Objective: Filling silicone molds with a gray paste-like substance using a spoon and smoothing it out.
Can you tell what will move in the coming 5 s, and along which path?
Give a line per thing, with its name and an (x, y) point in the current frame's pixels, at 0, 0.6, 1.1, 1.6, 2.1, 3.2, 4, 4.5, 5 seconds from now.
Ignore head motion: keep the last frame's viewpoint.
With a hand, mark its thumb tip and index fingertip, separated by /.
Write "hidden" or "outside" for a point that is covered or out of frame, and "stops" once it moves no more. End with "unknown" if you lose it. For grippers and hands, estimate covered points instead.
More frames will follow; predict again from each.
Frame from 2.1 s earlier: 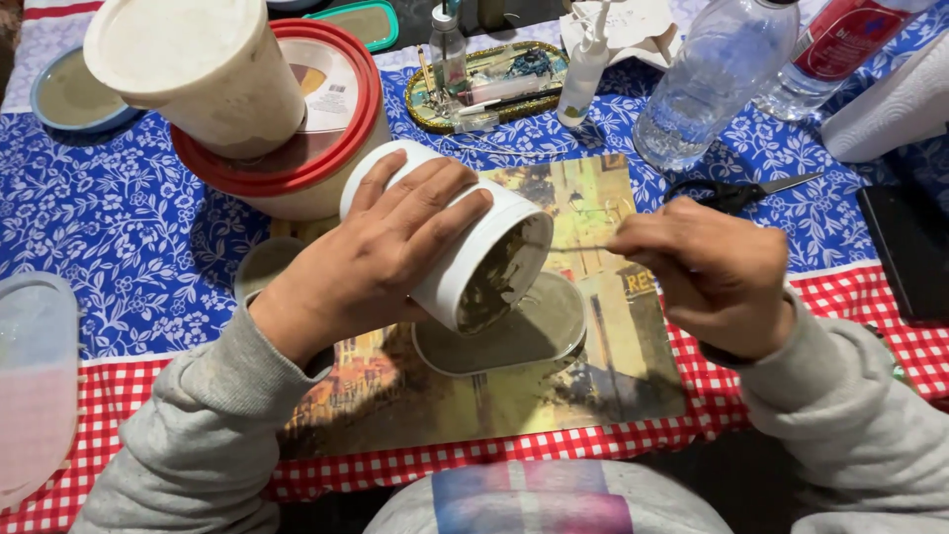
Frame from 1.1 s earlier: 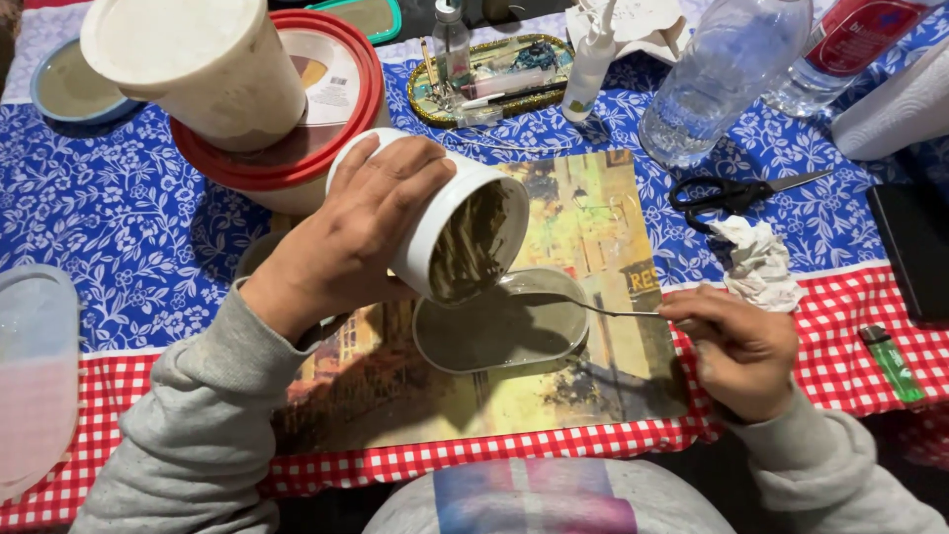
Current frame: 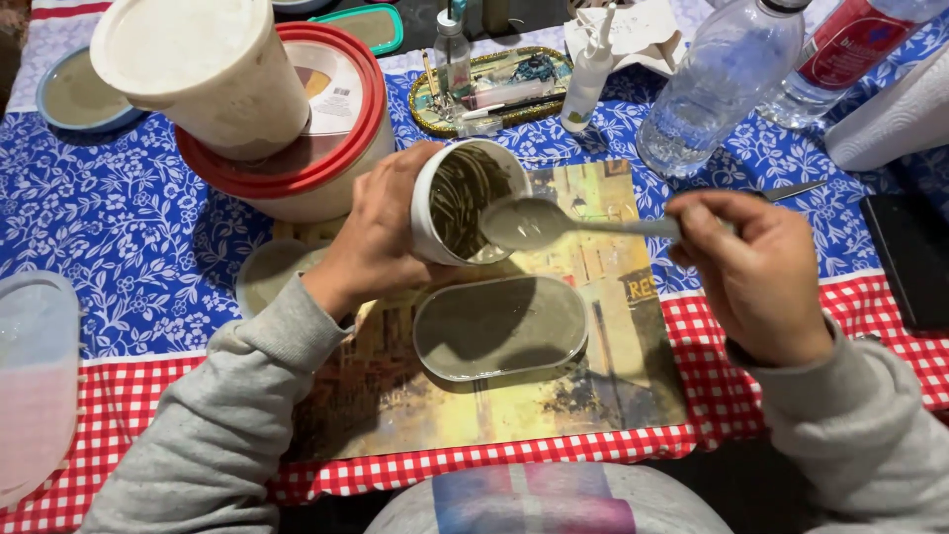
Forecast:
white plastic mixing cup: (463, 205) (460, 172) stops
metal spoon: (601, 225) (508, 152) stops
left hand: (464, 276)/(438, 147) (471, 236)/(413, 126) (450, 397)/(427, 270) (423, 352)/(404, 300) (418, 317)/(415, 340) (416, 323)/(406, 331) (416, 314)/(402, 325) stops
right hand: (688, 209)/(670, 205) (586, 128)/(582, 113) (565, 383)/(559, 257) (596, 314)/(593, 271) (592, 303)/(589, 312) (603, 304)/(608, 302) stops

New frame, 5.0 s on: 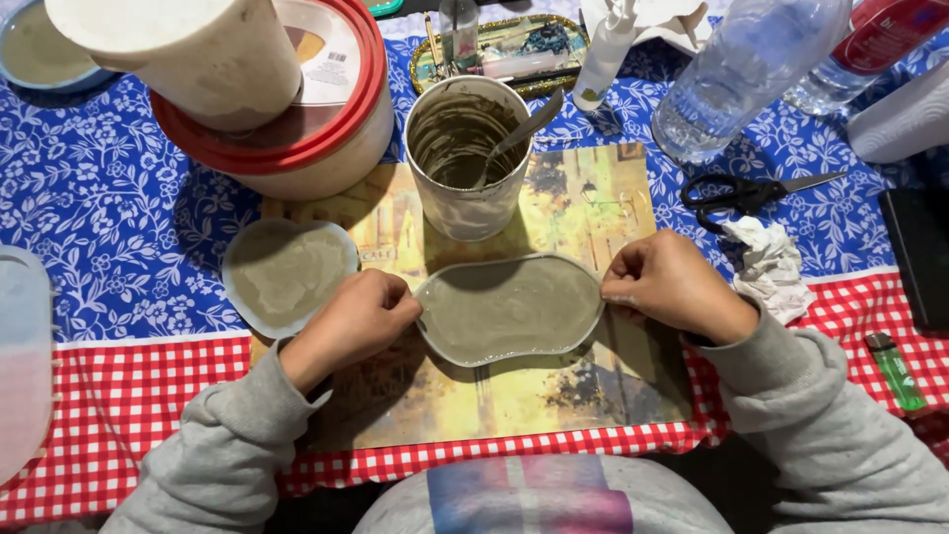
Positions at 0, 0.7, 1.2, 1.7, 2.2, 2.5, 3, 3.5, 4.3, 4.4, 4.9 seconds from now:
left hand: (414, 299)/(399, 310) (409, 307)/(400, 322) (418, 308)/(409, 327) (421, 318)/(406, 329) (417, 313)/(400, 326) (415, 314)/(401, 323) (412, 313)/(399, 326) (413, 315)/(399, 333) (413, 309)/(404, 321) stops
right hand: (604, 289)/(612, 295) (609, 283)/(608, 297) (595, 285)/(593, 299) (595, 293)/(601, 293) (596, 300)/(605, 295) (598, 299)/(606, 294) (604, 300)/(610, 295) (597, 300)/(604, 306) (601, 304)/(608, 302) stops

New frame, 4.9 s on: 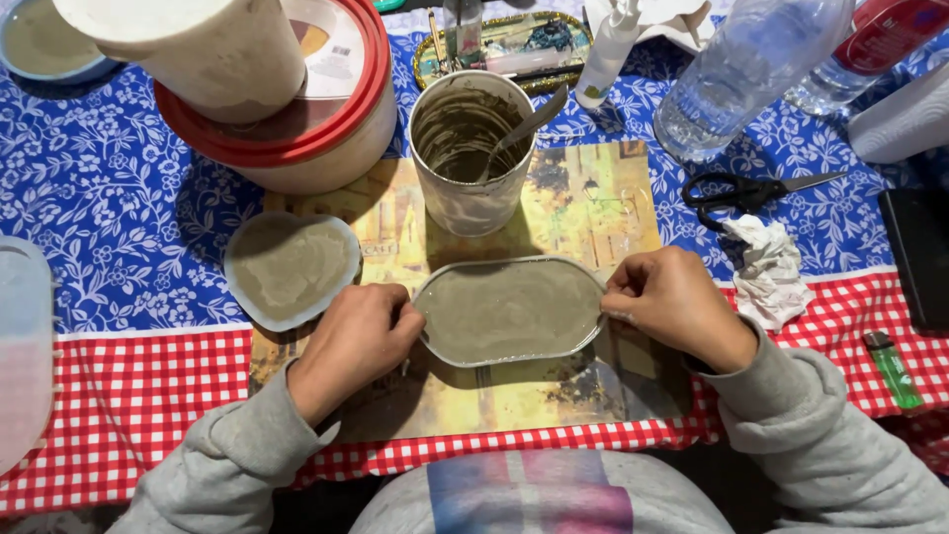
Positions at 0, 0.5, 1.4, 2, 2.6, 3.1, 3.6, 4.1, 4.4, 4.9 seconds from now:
crumpled white paper towel: (768, 271) (768, 271) (768, 271) (768, 271) (768, 271) (762, 270) (651, 351) (596, 442) (600, 456) (585, 439)
left hand: (414, 310)/(403, 320) (414, 315)/(402, 325) (415, 316)/(401, 323) (416, 311)/(404, 323) (415, 308)/(406, 318) (388, 319)/(375, 340) (553, 409)/(553, 384) (573, 455)/(588, 414) (562, 468)/(584, 445) (551, 446)/(563, 423)
right hand: (606, 300)/(612, 299) (599, 310)/(607, 309) (599, 307)/(607, 305) (600, 303)/(603, 312) (598, 301)/(601, 317) (761, 265)/(776, 261) (698, 346)/(692, 329) (592, 439)/(564, 418) (596, 453)/(577, 437) (588, 434)/(564, 413)

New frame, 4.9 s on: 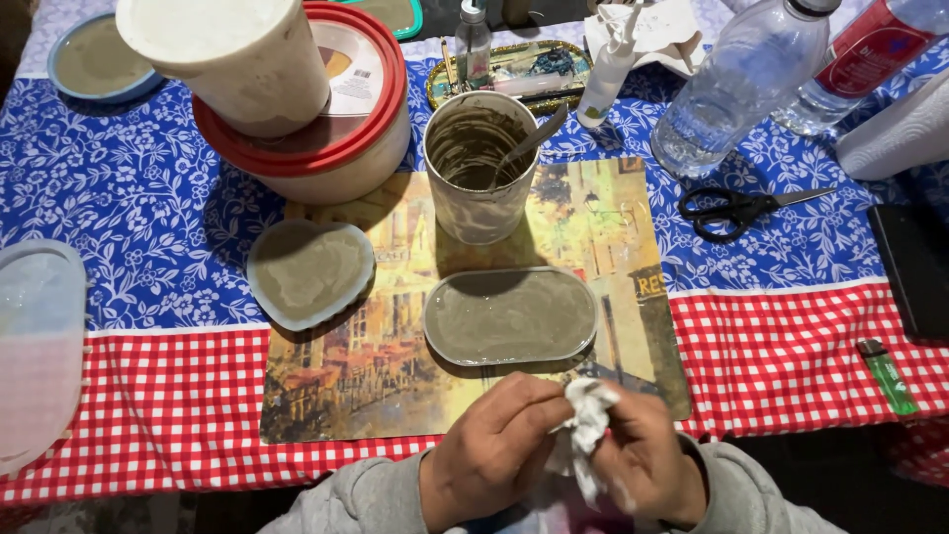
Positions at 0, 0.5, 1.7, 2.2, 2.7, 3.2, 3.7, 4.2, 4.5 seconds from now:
crumpled white paper towel: (586, 423) (572, 391) (572, 413) (568, 406) (560, 391) (547, 401) (547, 395) (720, 274) (760, 263)
left hand: (554, 432)/(565, 408) (538, 389)/(536, 365) (579, 423)/(579, 411) (569, 406)/(572, 399) (539, 383)/(545, 368) (554, 397)/(562, 367) (547, 377)/(530, 327) (449, 357)/(413, 290) (408, 319)/(412, 303)
right hand: (591, 425)/(567, 406) (597, 401)/(562, 388) (582, 407)/(590, 392) (570, 421)/(580, 387) (566, 396)/(570, 362) (560, 419)/(546, 385) (562, 423)/(546, 396) (693, 282)/(706, 249) (620, 314)/(608, 304)

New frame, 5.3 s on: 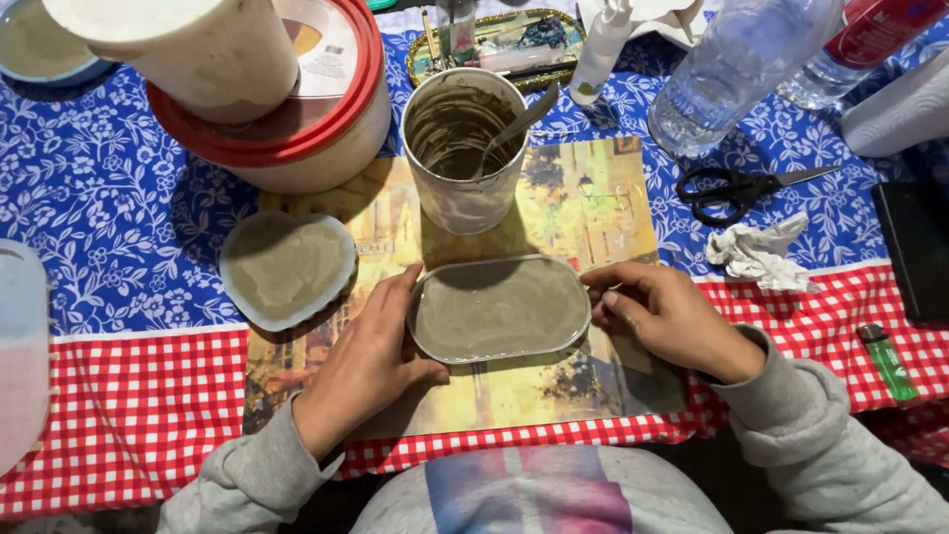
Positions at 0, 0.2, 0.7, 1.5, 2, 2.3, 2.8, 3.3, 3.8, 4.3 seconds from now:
left hand: (446, 379)/(420, 262) (446, 378)/(420, 261) (446, 378)/(425, 263) (447, 379)/(422, 261) (446, 379)/(421, 262) (444, 377)/(415, 257) (485, 371)/(397, 279) (481, 386)/(398, 287) (487, 436)/(478, 418) (491, 453)/(478, 438)
right hand: (612, 293)/(587, 281) (606, 298)/(583, 283) (599, 303)/(577, 286) (613, 293)/(590, 273) (605, 291)/(581, 263) (603, 267)/(584, 239) (537, 243)/(528, 253) (583, 246)/(568, 236) (575, 418)/(552, 389) (562, 449)/(545, 400)

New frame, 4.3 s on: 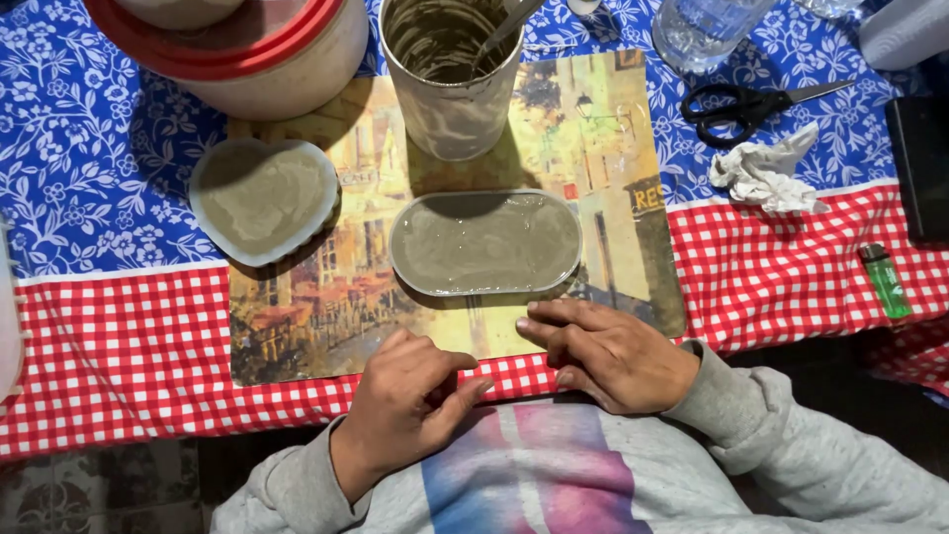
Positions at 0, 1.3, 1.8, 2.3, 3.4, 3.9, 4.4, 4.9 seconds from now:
crumpled white paper towel: (767, 174) (767, 174) (767, 174) (767, 174) (721, 214) (695, 204) stops
left hand: (482, 385)/(469, 372) (481, 386)/(468, 374) (479, 383)/(466, 371) (479, 385)/(467, 373) (471, 359)/(457, 350) (420, 310)/(376, 220) (438, 334)/(397, 187) (438, 345)/(386, 196)
right hand: (554, 380)/(536, 333) (574, 397)/(558, 346) (605, 387)/(575, 350) (572, 359)/(582, 318) (743, 209)/(739, 193) (616, 256)/(619, 190) (560, 308)/(561, 168) (579, 315)/(588, 175)

